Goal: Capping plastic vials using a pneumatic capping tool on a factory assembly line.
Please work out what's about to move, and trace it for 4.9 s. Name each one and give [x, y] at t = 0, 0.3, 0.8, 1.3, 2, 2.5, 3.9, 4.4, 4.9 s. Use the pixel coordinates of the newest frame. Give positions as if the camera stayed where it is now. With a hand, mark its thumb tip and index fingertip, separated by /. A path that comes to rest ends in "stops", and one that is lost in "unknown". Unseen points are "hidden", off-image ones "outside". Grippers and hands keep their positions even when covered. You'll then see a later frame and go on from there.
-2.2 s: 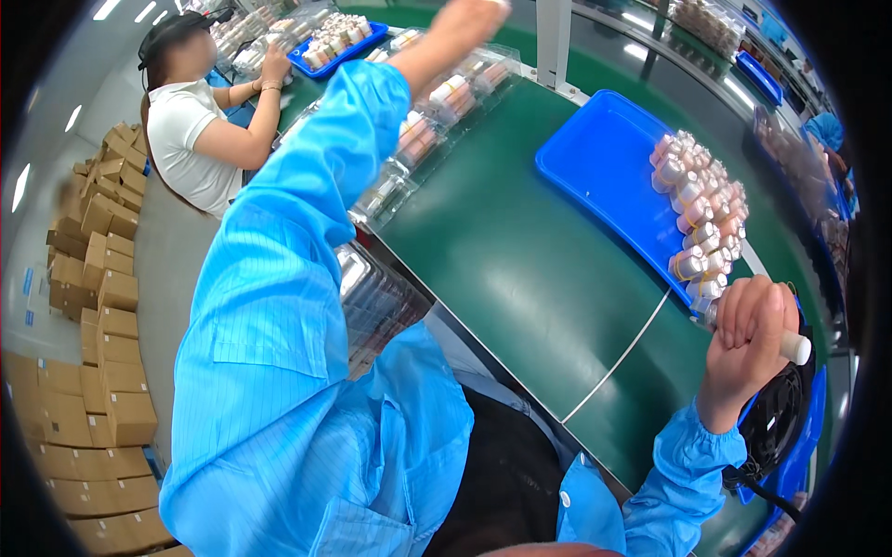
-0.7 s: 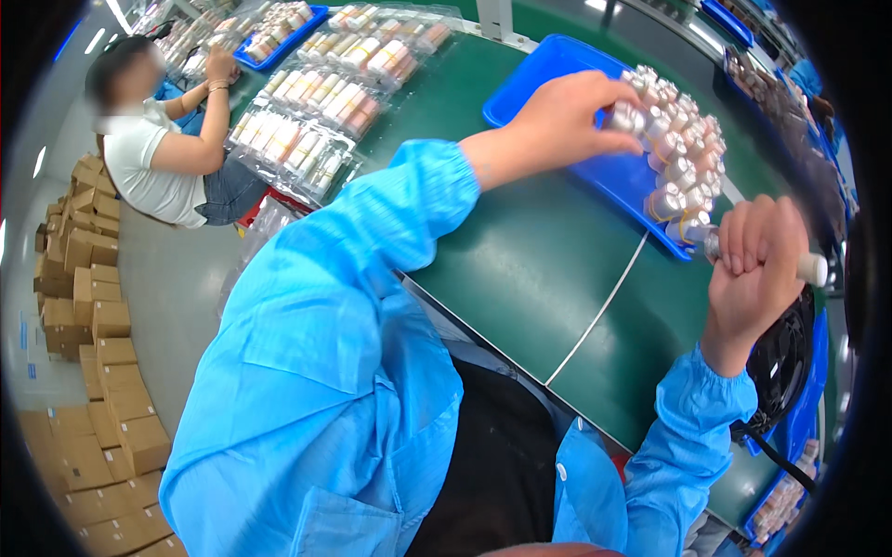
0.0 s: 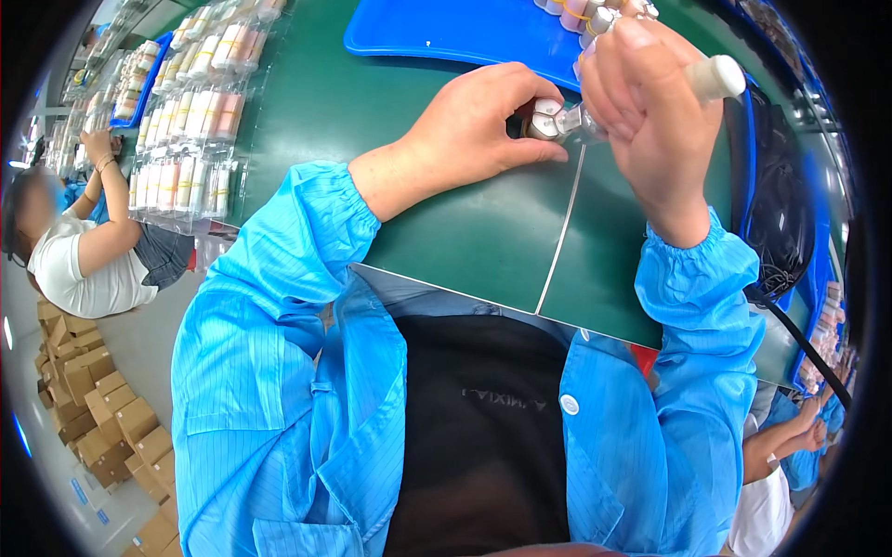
pneumatic capping tool with white handle: [652, 100] [669, 98] [659, 81] [694, 85] [645, 90] [729, 95] [762, 106] [693, 96] [641, 99]
banded bundle of vials: [544, 121] [549, 124] [553, 119] [541, 126] [543, 124] [509, 75] hidden hidden hidden
banded bundle of vials: hidden hidden hidden hidden hidden outside outside [545, 119] [549, 122]
left hand: [558, 155]/[554, 106] [547, 147]/[562, 98] [556, 149]/[561, 98] [534, 135]/[560, 78] [550, 145]/[562, 100] [506, 38]/[547, 46] outside [557, 152]/[547, 94] [563, 153]/[554, 101]
right hand: [632, 28]/[643, 100] [664, 19]/[671, 96] [729, 70]/[685, 96] [714, 14]/[708, 80] [621, 14]/[642, 83] [734, 12]/[740, 89] [757, 23]/[747, 85] [691, 13]/[698, 89] [629, 22]/[640, 93]

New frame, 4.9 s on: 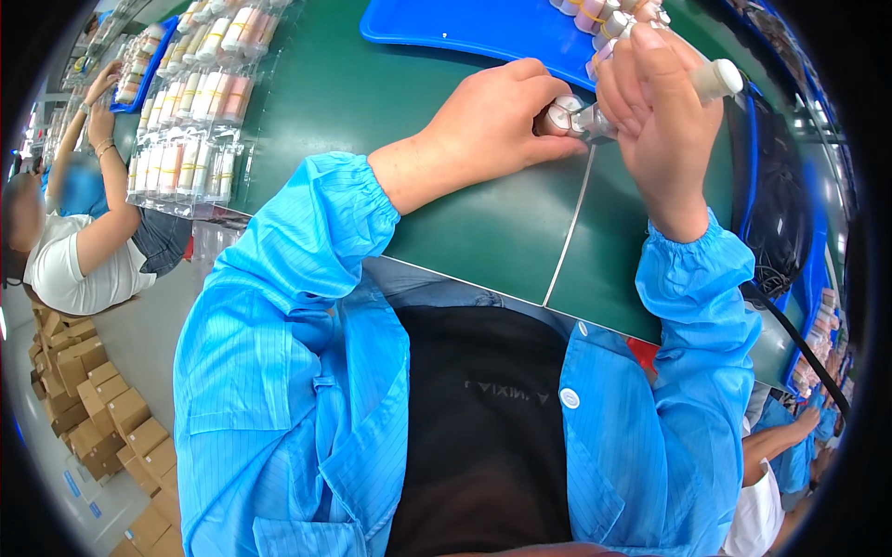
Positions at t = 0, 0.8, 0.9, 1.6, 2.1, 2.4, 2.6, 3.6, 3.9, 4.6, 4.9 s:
pneumatic capping tool with white handle: [655, 100] [680, 94] [679, 93] [701, 93] [667, 85] [738, 99] [735, 96] [745, 103] [774, 114] [710, 105] [671, 93]
banded bundle of vials: [560, 118] [565, 118] [564, 118] [557, 116] [566, 114] [551, 102] [553, 91] hidden hidden hidden hidden
banded bundle of vials: hidden hidden hidden hidden hidden hidden hidden outside outside [581, 118] [564, 114]
left hand: [572, 149]/[565, 98] [571, 147]/[568, 93] [571, 147]/[567, 93] [574, 148]/[575, 89] [565, 139]/[574, 95] [557, 91]/[567, 77] [552, 71]/[571, 70] outside outside [564, 129]/[551, 74] [565, 140]/[549, 84]
right hand: [648, 28]/[655, 95] [750, 75]/[708, 103] [750, 76]/[707, 104] [775, 72]/[736, 99] [744, 81]/[706, 107] unknown

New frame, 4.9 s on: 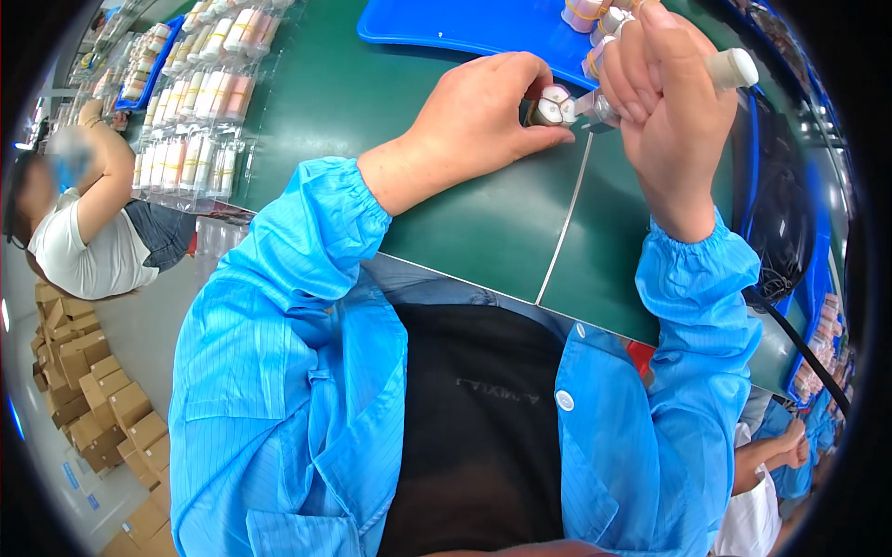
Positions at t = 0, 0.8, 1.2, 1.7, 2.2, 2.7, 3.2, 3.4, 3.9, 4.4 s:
pneumatic capping tool with white handle: [666, 89] [693, 87] [659, 84] [694, 83] [654, 79] [728, 85] [750, 94] [764, 122] [731, 97] [687, 122]
banded bundle of vials: [553, 109] [570, 116] [567, 113] [571, 122] [561, 117] [565, 119] [538, 78] outside outside hidden
left hand: [562, 138]/[546, 82] [564, 144]/[567, 88] [569, 140]/[575, 95] [550, 134]/[573, 78] [550, 140]/[570, 92] [547, 132]/[567, 91] [495, 30]/[540, 32] outside outside [188, 262]/[184, 258]
right hand: [741, 78]/[698, 101] [775, 79]/[727, 99] [729, 81]/[685, 104] [771, 72]/[728, 96] [720, 65]/[687, 96] unknown

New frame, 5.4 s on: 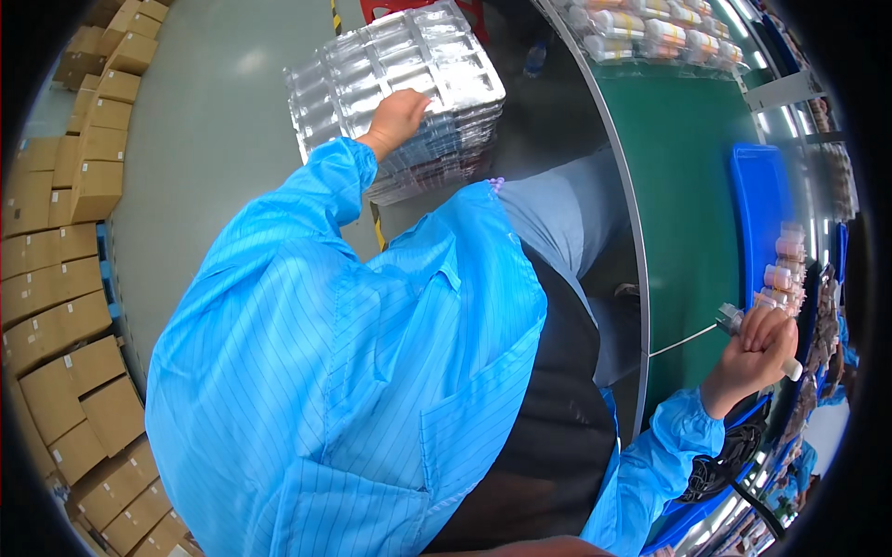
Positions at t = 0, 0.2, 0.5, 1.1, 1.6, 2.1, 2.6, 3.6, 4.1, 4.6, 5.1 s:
pneumatic capping tool with white handle: [760, 343] [754, 329] [746, 318] [736, 307] [736, 320] [758, 354] [770, 361] [801, 381] [791, 351] [780, 332] [790, 355]
clear plastic blister tray: [394, 81] [395, 80] [395, 79] [399, 75] outside outside outside outside stops
banded bundle of vials: [803, 244] [803, 244] [803, 244] [803, 244] [803, 244] [803, 244] [803, 244] [796, 227] [742, 283] stops
left hand: [434, 107]/[429, 104] [437, 112]/[432, 108] [438, 112]/[434, 107] [433, 106]/[431, 105] outside [728, 16]/[723, 13] [709, 31]/[702, 27] [788, 226]/[798, 219] [718, 292]/[741, 270] [718, 300]/[739, 283] [719, 301]/[750, 283]
right hand: [789, 317]/[765, 343] [784, 299]/[760, 330] [776, 286]/[754, 319] [764, 274]/[744, 307] [752, 288]/[737, 318] [765, 310]/[752, 346] [776, 315]/[762, 353] [818, 348]/[798, 358] [814, 333]/[791, 347] [798, 358]/[779, 349] [813, 383]/[794, 373]

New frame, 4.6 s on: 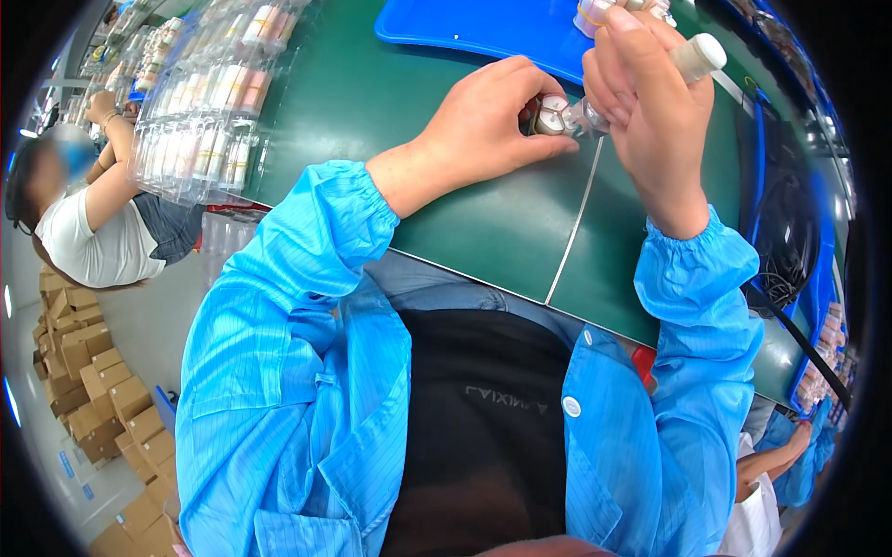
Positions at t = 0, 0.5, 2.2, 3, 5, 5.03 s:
pneumatic capping tool with white handle: [643, 88] [699, 84] [731, 84] [720, 108] [641, 89] [644, 89]
banded bundle of vials: [552, 117] [553, 118] [550, 107] [153, 175] [162, 162] [162, 162]
left hand: [564, 145]/[558, 100] [561, 149]/[563, 83] [545, 95]/[562, 76] [173, 152]/[157, 141] [561, 140]/[577, 97] [561, 140]/[578, 96]
right hand: [712, 76]/[676, 103] [777, 67]/[737, 96] unknown

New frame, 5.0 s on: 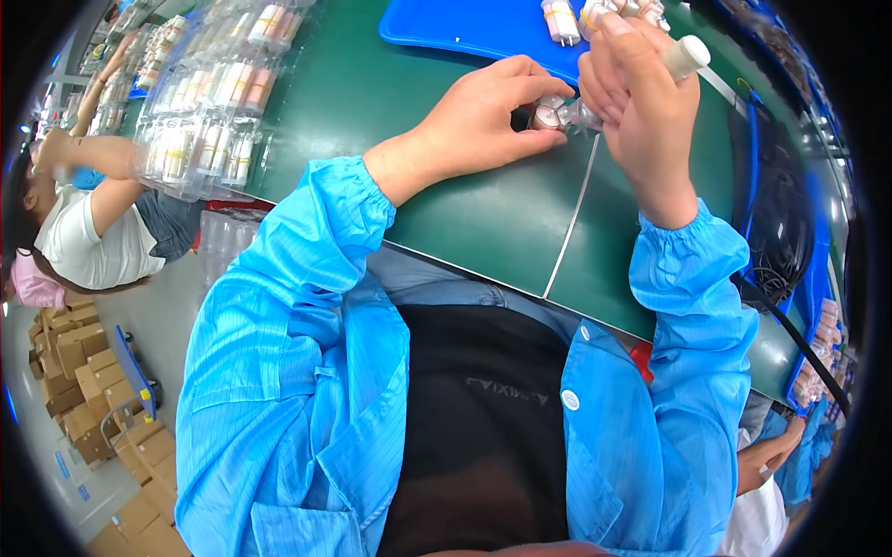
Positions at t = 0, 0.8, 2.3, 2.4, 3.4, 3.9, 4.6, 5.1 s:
pneumatic capping tool with white handle: [633, 85] [630, 79] [704, 87] [704, 89] [694, 87] [761, 109] [639, 88] [676, 80]
banded bundle of vials: [551, 116] [545, 116] [510, 101] [508, 100] [273, 121] [178, 158] stops
banded bundle of vials: [562, 21] [562, 21] [562, 21] [562, 21] [562, 21] [563, 24] [548, 124] [539, 118]
left hand: [554, 137]/[571, 95] [553, 141]/[561, 97] [497, 51]/[542, 50] [493, 51]/[540, 50] [195, 61]/[189, 42] [535, 20]/[558, 8] [544, 151]/[558, 107] [546, 149]/[555, 95]
right hand: [715, 80]/[684, 109] [641, 35]/[645, 89] [705, 6]/[714, 82] [705, 7]/[714, 83] [698, 5]/[700, 76] [765, 30]/[761, 101] [708, 74]/[673, 102] [748, 60]/[710, 92]

